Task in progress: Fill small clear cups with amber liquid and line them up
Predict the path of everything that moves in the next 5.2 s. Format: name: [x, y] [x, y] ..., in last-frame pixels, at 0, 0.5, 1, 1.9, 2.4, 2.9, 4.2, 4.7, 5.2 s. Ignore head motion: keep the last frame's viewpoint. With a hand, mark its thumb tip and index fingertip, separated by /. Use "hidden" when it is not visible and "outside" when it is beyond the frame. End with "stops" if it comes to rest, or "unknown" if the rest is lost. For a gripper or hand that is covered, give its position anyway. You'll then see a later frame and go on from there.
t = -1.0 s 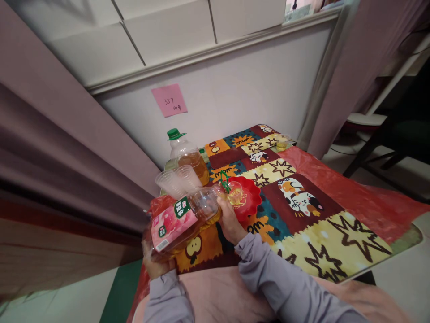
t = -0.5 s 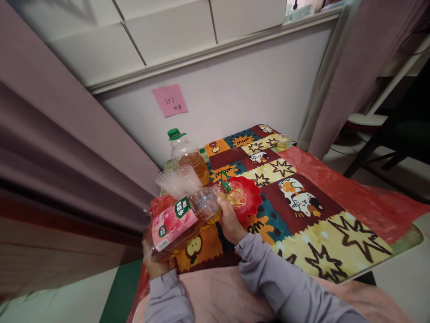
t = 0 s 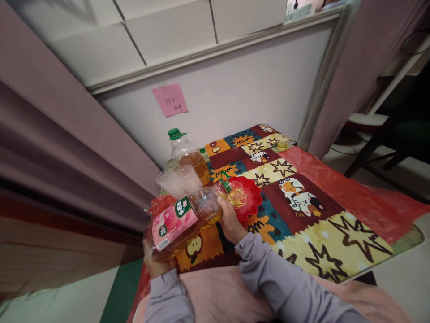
pink-labeled bottle with green handle: [185, 220] [185, 220] [185, 220] [185, 220] [185, 220] [185, 220] [193, 214] [197, 213] [193, 211]
left hand: [150, 232]/[152, 225] [149, 232]/[152, 226] [150, 232]/[152, 225] [150, 232]/[152, 225] [150, 232]/[152, 226] [149, 231]/[152, 225] [151, 237]/[171, 220] [161, 230]/[171, 223] [204, 234]/[178, 197]

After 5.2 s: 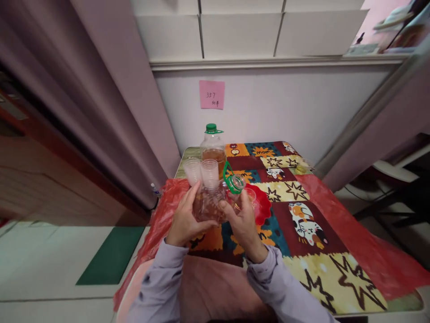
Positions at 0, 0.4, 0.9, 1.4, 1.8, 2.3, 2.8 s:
pink-labeled bottle with green handle: [214, 202] [211, 202] [208, 202] [202, 202] [199, 202] [200, 202] [195, 204]
small clear plastic cup: [250, 198] [250, 198] [245, 199] [245, 194] [293, 178] [307, 175] [309, 175]
right hand: [220, 200]/[225, 189] [252, 195]/[252, 192] [243, 203]/[247, 188] [242, 198]/[247, 187] [284, 178]/[293, 173] [304, 174]/[315, 170] [305, 174]/[316, 170]

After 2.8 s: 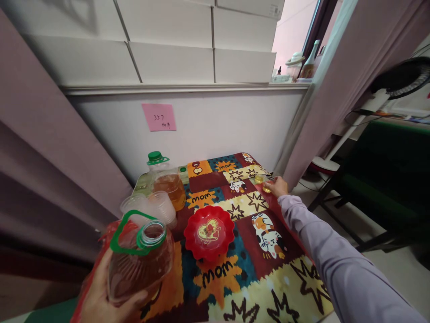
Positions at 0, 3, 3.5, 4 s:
pink-labeled bottle with green handle: [140, 262] [152, 257] [155, 254] [161, 253]
small clear plastic cup: [268, 185] [268, 195] stops
left hand: [142, 279]/[115, 245] [155, 293]/[127, 240] [158, 289]/[130, 238] [166, 291]/[136, 237]
right hand: [264, 185]/[272, 179] [216, 232]/[210, 229] [215, 232]/[210, 229] [170, 287]/[179, 224]

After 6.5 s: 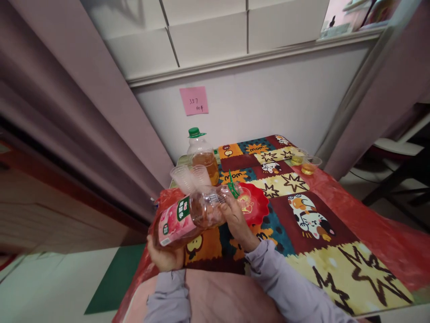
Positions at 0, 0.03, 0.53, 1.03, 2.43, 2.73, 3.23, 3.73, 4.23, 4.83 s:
left hand: [149, 233]/[162, 214] [149, 233]/[162, 215] [148, 231]/[162, 215] [138, 238]/[155, 220] [136, 236]/[159, 218] [135, 239]/[160, 217] [135, 242]/[161, 216] [135, 243]/[159, 215] stops

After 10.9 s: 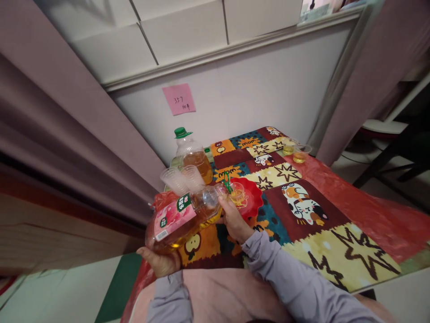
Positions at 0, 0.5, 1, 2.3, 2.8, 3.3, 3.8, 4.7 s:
pink-labeled bottle with green handle: [186, 217] [191, 210] [182, 211] [172, 207] [174, 207] [176, 207] [175, 209] [177, 204]
right hand: [216, 195]/[212, 191] [212, 194]/[212, 189] [190, 203]/[201, 198] [236, 202]/[241, 184] [235, 199]/[239, 184] [235, 199]/[240, 183] [256, 192]/[259, 190] [244, 203]/[256, 177]

